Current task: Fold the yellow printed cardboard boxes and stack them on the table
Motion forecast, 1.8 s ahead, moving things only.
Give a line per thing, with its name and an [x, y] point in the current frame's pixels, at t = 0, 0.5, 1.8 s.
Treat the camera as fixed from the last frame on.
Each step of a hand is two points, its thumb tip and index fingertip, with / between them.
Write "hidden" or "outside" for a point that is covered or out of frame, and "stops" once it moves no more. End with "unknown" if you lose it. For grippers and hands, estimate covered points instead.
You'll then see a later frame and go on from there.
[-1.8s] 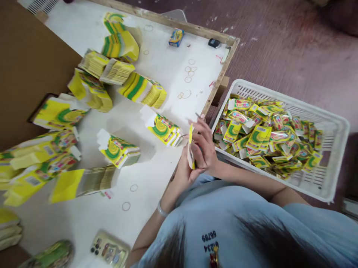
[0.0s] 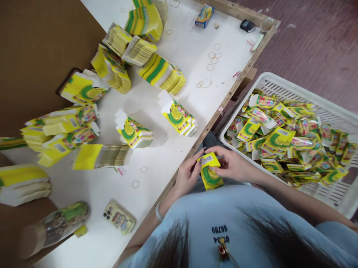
yellow printed cardboard box: [210, 171] [239, 150] hidden
yellow printed cardboard box: [177, 114] [173, 112] [208, 132]
left hand: [201, 162]/[205, 150] [175, 110]/[167, 101] [211, 151]/[210, 129]
right hand: [211, 170]/[204, 155] [244, 140]/[238, 139] [215, 124]/[201, 121]

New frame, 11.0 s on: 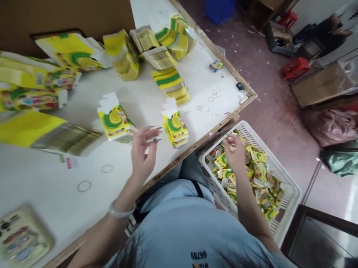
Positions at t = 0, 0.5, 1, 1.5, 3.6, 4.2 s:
yellow printed cardboard box: [175, 123] [178, 124] [188, 133] [192, 149] [193, 189] [191, 188]
left hand: [156, 140]/[150, 128] [154, 151]/[151, 142] [175, 139]/[170, 135] [185, 165]/[184, 161] [182, 177]/[189, 167] [184, 176]/[188, 170]
right hand: [224, 141]/[227, 137] [179, 128]/[185, 132] [191, 132]/[196, 142] [199, 144]/[193, 140] [197, 183]/[192, 174] [195, 185]/[186, 170]

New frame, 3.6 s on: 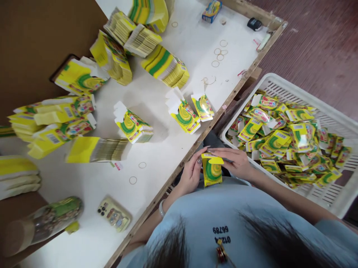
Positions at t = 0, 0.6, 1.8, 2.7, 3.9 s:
yellow printed cardboard box: [203, 106] [203, 106] [194, 128] [200, 142] [208, 169]
left hand: [200, 160]/[206, 149] [202, 158]/[206, 151] [196, 137]/[200, 136] [208, 152]/[208, 142] [198, 160]/[197, 146]
right hand: [216, 163]/[210, 155] [215, 165]/[203, 152] [210, 160]/[199, 152] [205, 133]/[192, 132] [209, 152]/[208, 154]

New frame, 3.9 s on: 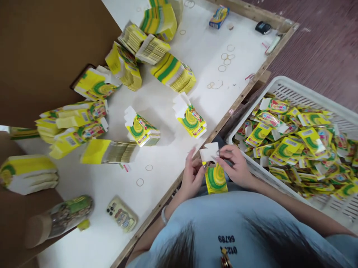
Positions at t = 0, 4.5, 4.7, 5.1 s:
yellow printed cardboard box: [191, 119] [191, 119] [186, 118] [186, 133]
right hand: [216, 157]/[215, 158] [198, 114]/[199, 104] [182, 117]/[183, 106] [185, 130]/[190, 126]

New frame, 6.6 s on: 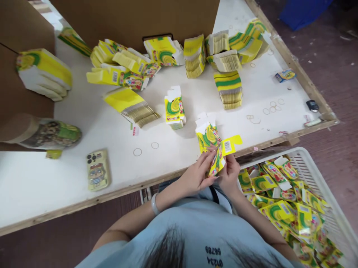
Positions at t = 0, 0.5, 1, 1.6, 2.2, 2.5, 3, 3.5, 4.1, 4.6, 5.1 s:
yellow printed cardboard box: [220, 156] [211, 165] [210, 187] [213, 190] [232, 185] [274, 171] stops
yellow printed cardboard box: hidden [211, 134] [211, 134] [211, 134] [211, 134] [211, 134] [213, 132] [231, 140] [211, 148] [205, 163] [205, 189]
left hand: [217, 181]/[218, 151] [205, 168]/[210, 157] [203, 178]/[210, 169] [209, 181]/[216, 174] [207, 164]/[216, 152] [213, 119]/[205, 104] [209, 113]/[212, 106] [222, 157]/[220, 129] [207, 145]/[210, 149] [201, 153]/[204, 142] [201, 173]/[199, 153]
right hand: [219, 156]/[212, 151] [218, 161]/[218, 159] [218, 174]/[214, 175] [212, 192]/[210, 177] [242, 176]/[236, 171] [272, 169]/[287, 159] [216, 135]/[226, 119] [231, 142]/[223, 128] [217, 139]/[218, 137] [214, 152]/[212, 147] [214, 171]/[212, 169]

